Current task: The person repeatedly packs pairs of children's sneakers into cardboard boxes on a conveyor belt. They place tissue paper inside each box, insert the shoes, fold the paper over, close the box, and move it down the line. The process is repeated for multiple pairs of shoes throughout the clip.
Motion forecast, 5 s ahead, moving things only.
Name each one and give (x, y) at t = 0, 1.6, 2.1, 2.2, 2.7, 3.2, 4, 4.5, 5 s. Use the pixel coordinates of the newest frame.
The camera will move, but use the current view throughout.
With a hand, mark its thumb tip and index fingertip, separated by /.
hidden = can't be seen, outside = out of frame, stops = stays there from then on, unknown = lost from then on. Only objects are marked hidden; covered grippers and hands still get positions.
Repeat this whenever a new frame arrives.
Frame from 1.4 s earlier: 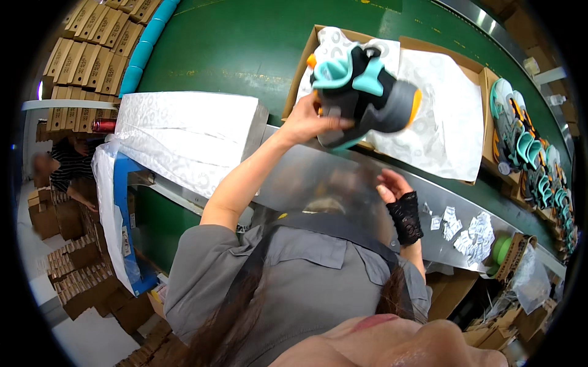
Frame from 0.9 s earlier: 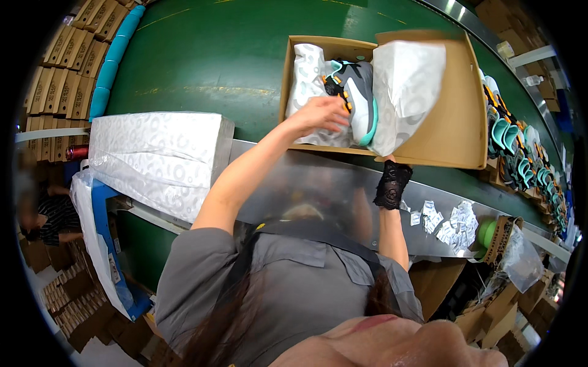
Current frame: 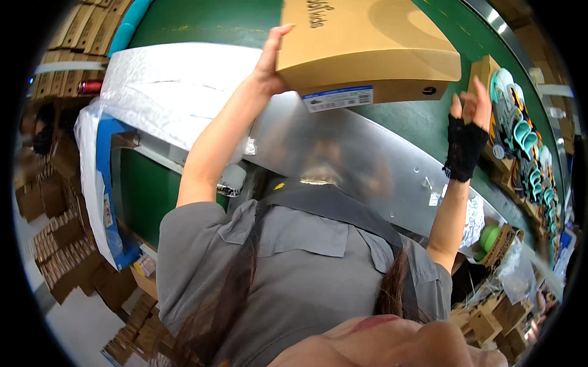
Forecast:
brown cardboard shoebox: (487, 119) (487, 119) (487, 119) (487, 119) (469, 94) (437, 102) stops
grey and teal sneaker: (505, 119) (494, 106) (351, 170) (353, 175) stops
grey and teal sneaker: (524, 119) (514, 125) (374, 137) (368, 139) stops
white patterned tissue sheet: hidden hidden hidden hidden hidden (187, 96) (192, 101) (295, 52) (466, 92)
small white paper scrap: hidden (322, 130) (379, 104) (373, 108) hidden hidden hidden hidden hidden
small white sachet: hidden hidden hidden hidden hidden (442, 192) (432, 183) hidden hidden
left hand: (288, 27)/(313, 36) (323, 123)/(320, 130) (380, 105)/(374, 104) (377, 109)/(371, 109) (417, 106)/(413, 101) (319, 82)/(312, 72) (188, 93)/(188, 92) outside (431, 104)/(445, 73)
right hand: (454, 102)/(470, 82) (498, 134)/(508, 131) (392, 188)/(397, 174) (418, 153)/(421, 142) (467, 141)/(493, 128) (435, 193)/(447, 191) (424, 185)/(433, 181) (430, 164)/(452, 146) (521, 151)/(515, 151)

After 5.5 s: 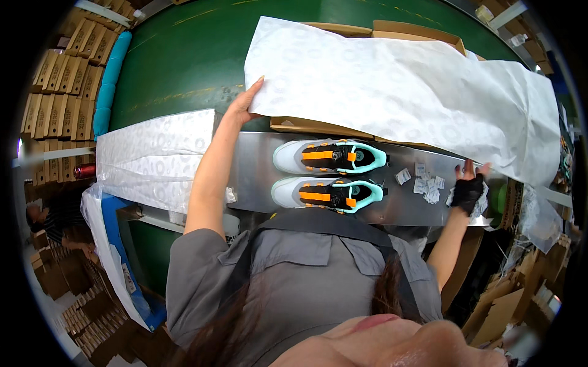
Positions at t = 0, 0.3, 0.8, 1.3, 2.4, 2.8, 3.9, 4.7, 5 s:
brown cardboard shoebox: (367, 128) (367, 128) (367, 128) (367, 128) (367, 128) (367, 128) (360, 69) (352, 65) (352, 72)
grey and teal sneaker: (327, 195) (327, 193) (337, 85) (335, 90) hidden hidden (289, 50) hidden hidden
grey and teal sneaker: (329, 157) (329, 157) (329, 157) (329, 157) (329, 157) (333, 154) (323, 107) stops
white patterned tissue sheet: (400, 96) (405, 91) (404, 80) (388, 50) (365, 62) (361, 66) (363, 44) (300, 57) (308, 66)
left hand: (265, 80)/(267, 88) (275, 88)/(276, 88) (240, 76)/(239, 74) (316, 63)/(317, 64) (331, 91)/(322, 69) (324, 145)/(320, 115) (318, 75)/(324, 82) (333, 76)/(314, 54) (337, 116)/(336, 84)
right hand: (479, 166)/(477, 161) (358, 205)/(356, 196) (371, 111)/(367, 109) (341, 81)/(339, 76) (369, 122)/(379, 108) (359, 173)/(364, 155) (376, 121)/(383, 115) (370, 134)/(374, 129) (366, 141)/(369, 136)

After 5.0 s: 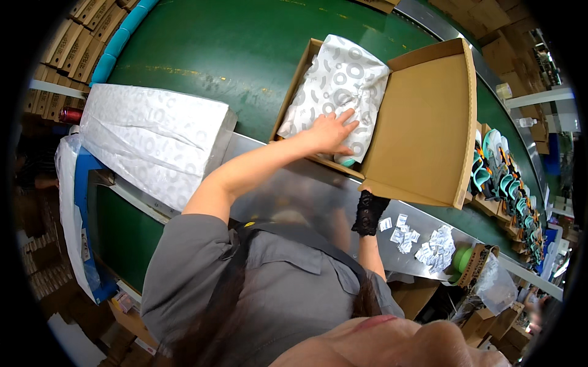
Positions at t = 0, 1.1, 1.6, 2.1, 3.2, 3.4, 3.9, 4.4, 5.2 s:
brown cardboard shoebox: (379, 119) (334, 104) (297, 102) (116, 215) (104, 240) (104, 240) hidden hidden hidden
brown cardboard shoebox: (480, 200) (480, 200) (480, 200) (480, 200) (450, 162) (411, 144) (389, 126) stops
grey and teal sneaker: (477, 174) (477, 174) (477, 174) (450, 145) (306, 218) stops
grey and teal sneaker: (494, 180) (494, 180) (494, 180) (472, 159) (321, 187) stops
white patterned tissue sheet: hidden hidden hidden hidden hidden hidden (158, 140) (167, 148) (302, 111)
small white sachet: hidden hidden hidden hidden hidden hidden (391, 219) (297, 110) hidden
left hand: (348, 154)/(357, 123) (290, 105)/(288, 111) (220, 112)/(240, 109) (110, 237)/(126, 214) (379, 183)/(390, 152) (339, 172)/(330, 159) (193, 145)/(176, 135) (173, 135)/(170, 134) (442, 58)/(412, 23)
right hand: (366, 186)/(369, 182) (355, 172)/(348, 145) (401, 166)/(414, 144) (445, 160)/(456, 154) (436, 191)/(465, 176) (443, 210)/(447, 203) (391, 213)/(395, 207) (330, 164)/(319, 147) (380, 150)/(393, 122)

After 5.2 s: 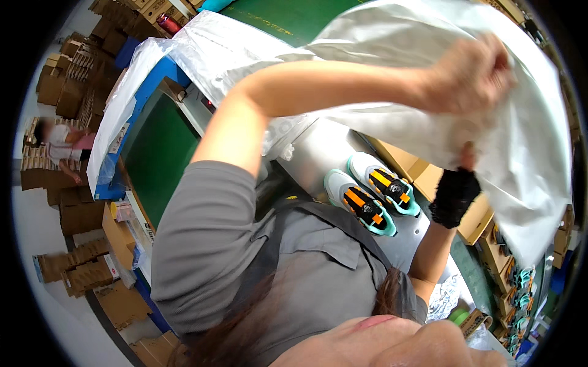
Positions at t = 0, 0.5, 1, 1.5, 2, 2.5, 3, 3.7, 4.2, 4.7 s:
brown cardboard shoebox: (432, 183) (432, 183) (432, 183) (432, 183) (432, 183) (432, 183) (432, 183) (427, 114) (430, 118) (352, 78)
grey and teal sneaker: (360, 203) (360, 203) (360, 203) (426, 154) (397, 143) hidden hidden hidden hidden hidden
grey and teal sneaker: (384, 183) (384, 183) (384, 183) (384, 183) (384, 183) (384, 183) (410, 121) hidden hidden hidden
white patterned tissue sheet: (432, 92) (449, 153) (462, 174) (478, 167) (481, 147) (477, 141) (477, 141) hidden hidden hidden
left hand: (510, 86)/(500, 68) (384, 109)/(388, 84) (386, 103)/(383, 101) (375, 94)/(375, 92) (433, 118)/(432, 125) (414, 152)/(416, 141) (411, 112)/(409, 119) (385, 88)/(381, 98) (396, 101)/(392, 110) (288, 66)/(312, 70)
right hand: (450, 162)/(466, 143) (503, 258)/(501, 254) (396, 240)/(410, 230) (433, 185)/(435, 176) (407, 155)/(418, 141) (414, 216)/(416, 212) (424, 193)/(423, 187) (421, 179)/(420, 157) (422, 182)/(426, 161) (462, 196)/(478, 184)

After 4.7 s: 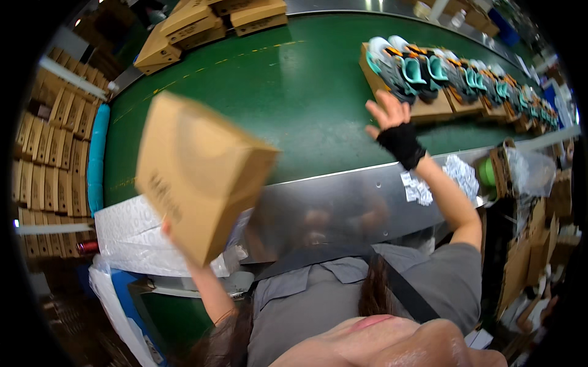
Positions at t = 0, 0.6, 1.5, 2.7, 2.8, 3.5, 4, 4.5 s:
brown cardboard shoebox: (202, 174) (180, 323) hidden hidden hidden hidden hidden hidden
brown cardboard shoebox: (409, 96) (409, 96) (397, 82) (332, 118) stops
grey and teal sneaker: (390, 71) (393, 73) (333, 227) stops
grey and teal sneaker: (416, 67) (424, 71) (333, 197) (320, 196) stops
white patterned tissue sheet: hidden hidden hidden (166, 227) (166, 227) (159, 230) (187, 153) (340, 92)
small white sachet: hidden hidden hidden (403, 186) (406, 182) (346, 117) hidden hidden
left hand: (166, 218)/(180, 198) (179, 305)/(189, 296) (337, 173)/(322, 184) (194, 201)/(190, 197) (187, 229)/(172, 225) (140, 236)/(142, 236) (141, 143)/(147, 132) (295, 138)/(289, 110)
right hand: (372, 128)/(370, 106) (412, 88)/(418, 77) (378, 129)/(375, 119) (404, 190)/(405, 188) (409, 175)/(410, 172) (349, 117)/(350, 104) (294, 159)/(289, 124) (413, 95)/(411, 101)

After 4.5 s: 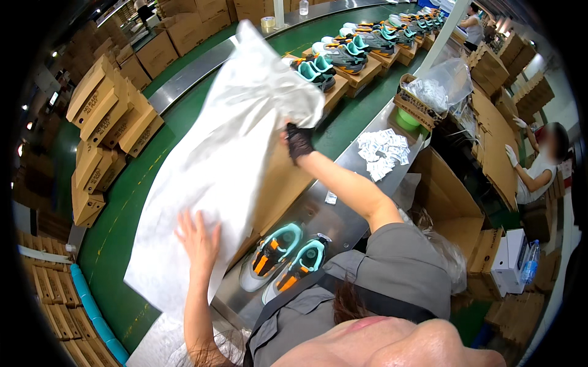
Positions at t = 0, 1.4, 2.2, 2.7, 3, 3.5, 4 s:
brown cardboard shoebox: (280, 188) (280, 188) (280, 188) (280, 188) (280, 188) (169, 219) (166, 261)
grey and teal sneaker: (296, 272) (208, 201) hidden hidden hidden hidden hidden
grey and teal sneaker: (271, 256) (271, 256) (271, 256) (237, 252) (180, 234) (196, 216) hidden
white patterned tissue sheet: (221, 170) (199, 221) (207, 216) (200, 222) (200, 222) (181, 194) hidden
left hand: (216, 228)/(196, 211) (161, 275)/(162, 273) (222, 230)/(208, 224) (244, 283)/(227, 265) (173, 248)/(173, 243) (177, 242)/(186, 236) (179, 254)/(189, 249)
right hand: (285, 120)/(287, 126) (222, 194)/(221, 196) (305, 184)/(305, 183) (271, 244)/(259, 232) (278, 232)/(274, 225) (247, 212)/(247, 200) (249, 228)/(221, 227)

